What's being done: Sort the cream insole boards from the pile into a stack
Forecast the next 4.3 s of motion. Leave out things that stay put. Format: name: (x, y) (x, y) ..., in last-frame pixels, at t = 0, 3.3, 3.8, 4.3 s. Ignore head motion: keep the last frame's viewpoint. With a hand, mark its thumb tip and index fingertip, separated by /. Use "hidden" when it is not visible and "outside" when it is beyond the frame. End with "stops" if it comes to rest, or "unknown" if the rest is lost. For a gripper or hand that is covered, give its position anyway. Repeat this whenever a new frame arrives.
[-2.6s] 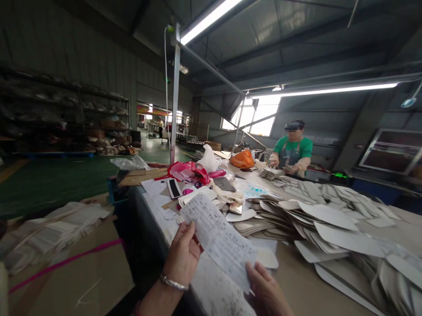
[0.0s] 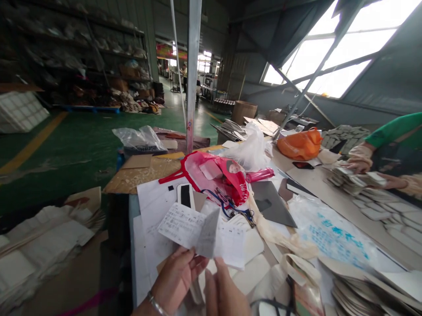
handwritten paper note: (203, 233) (205, 180) stops
left hand: (201, 249)/(199, 241) (232, 303)/(217, 304) unknown

